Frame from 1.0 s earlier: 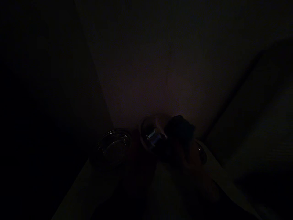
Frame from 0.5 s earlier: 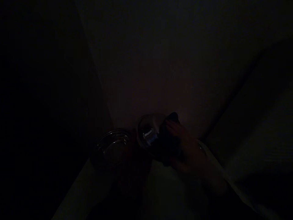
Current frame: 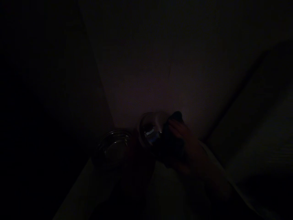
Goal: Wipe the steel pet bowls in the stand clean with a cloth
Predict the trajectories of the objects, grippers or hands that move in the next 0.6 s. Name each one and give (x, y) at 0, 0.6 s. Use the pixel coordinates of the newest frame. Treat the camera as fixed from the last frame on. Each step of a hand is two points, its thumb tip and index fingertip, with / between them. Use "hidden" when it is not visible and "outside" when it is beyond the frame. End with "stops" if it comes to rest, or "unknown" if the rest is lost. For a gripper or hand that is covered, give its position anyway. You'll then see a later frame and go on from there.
right hand: (166, 157)/(168, 127) (174, 159)/(169, 128)

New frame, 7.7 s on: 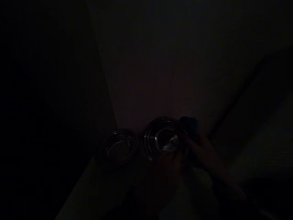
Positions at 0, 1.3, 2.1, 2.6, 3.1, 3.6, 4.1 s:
steel pet bowl: (163, 140) (159, 197) (159, 197) (159, 197) (159, 197) (155, 185) (155, 187)
dark teal cloth: (189, 133) (192, 167) (176, 166) (160, 170) (172, 162) (150, 182) (149, 188)
left hand: (181, 163)/(183, 151) (136, 172)/(139, 171) (170, 179)/(166, 164) unknown
right hand: (182, 132)/(179, 129) (196, 158)/(191, 153) (186, 154)/(179, 154) (174, 197)/(159, 178) (175, 164)/(170, 157) (151, 185)/(146, 175) (146, 205)/(140, 207)

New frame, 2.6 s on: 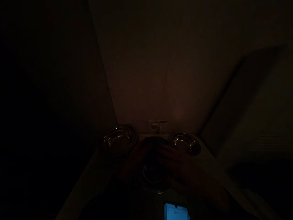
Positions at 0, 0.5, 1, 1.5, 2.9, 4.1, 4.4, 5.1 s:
steel pet bowl: (157, 173) (157, 173) (152, 167) (152, 169) (152, 166) (152, 166) stops
dark teal cloth: (155, 149) (165, 144) (148, 164) (147, 168) (148, 165) (146, 165) (145, 165) (141, 174)
right hand: (165, 166)/(154, 153) (167, 146)/(164, 141) (148, 166)/(145, 159) (145, 180)/(140, 182) (146, 174)/(142, 172) (143, 159)/(141, 159) (139, 165)/(137, 163) (130, 186)/(129, 173)

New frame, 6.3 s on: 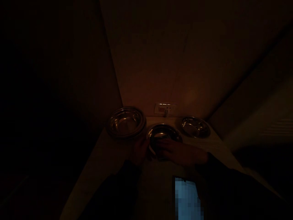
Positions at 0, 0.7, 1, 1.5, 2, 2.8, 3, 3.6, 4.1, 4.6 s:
dark teal cloth: (160, 147) (160, 151) (155, 147) (156, 148) (158, 149) (159, 150) (162, 153) (159, 150) (160, 151) (158, 149)
left hand: (150, 138)/(151, 136) (148, 137)/(150, 133) (148, 139)/(151, 135) (148, 139)/(151, 135) (148, 137)/(152, 134) (148, 136)/(151, 134) (147, 136)/(151, 133) (147, 135)/(150, 134) (148, 137)/(149, 132) (147, 136)/(148, 130)
right hand: (158, 152)/(152, 146) (157, 162)/(153, 156) (148, 152)/(147, 147) (149, 152)/(149, 148) (151, 157)/(151, 151) (152, 160)/(151, 154) (156, 164)/(155, 159) (153, 160)/(154, 154) (157, 162)/(157, 157) (151, 158)/(153, 155)

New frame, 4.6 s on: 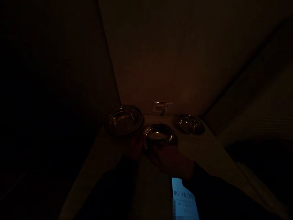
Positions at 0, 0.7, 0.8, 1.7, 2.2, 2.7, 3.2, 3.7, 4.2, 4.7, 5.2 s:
dark teal cloth: (155, 146) (158, 150) (158, 149) (153, 145) (156, 148) (161, 151) (156, 147) (158, 140) (157, 149) (158, 154) (157, 150)
right hand: (148, 154)/(150, 151) (155, 162)/(153, 156) (154, 159)/(154, 155) (145, 153)/(146, 146) (150, 156)/(152, 152) (157, 162)/(157, 160) (151, 157)/(152, 152) (152, 148)/(153, 143) (154, 156)/(151, 155) (156, 164)/(151, 160) (151, 161)/(147, 150)

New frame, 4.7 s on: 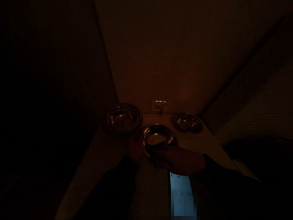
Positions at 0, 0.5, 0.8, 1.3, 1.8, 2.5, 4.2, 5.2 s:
steel pet bowl: (160, 142) (161, 140) (160, 137) (163, 137) (163, 138) stops
dark teal cloth: (157, 152) (157, 148) (155, 144) (156, 143) (159, 145) (157, 144) (163, 147) (157, 146)
right hand: (156, 162)/(150, 158) (151, 159)/(146, 148) (149, 150)/(148, 143) (150, 149)/(150, 143) (154, 153)/(154, 148) (151, 151)/(151, 147) (161, 160)/(157, 156) (153, 156)/(151, 151)

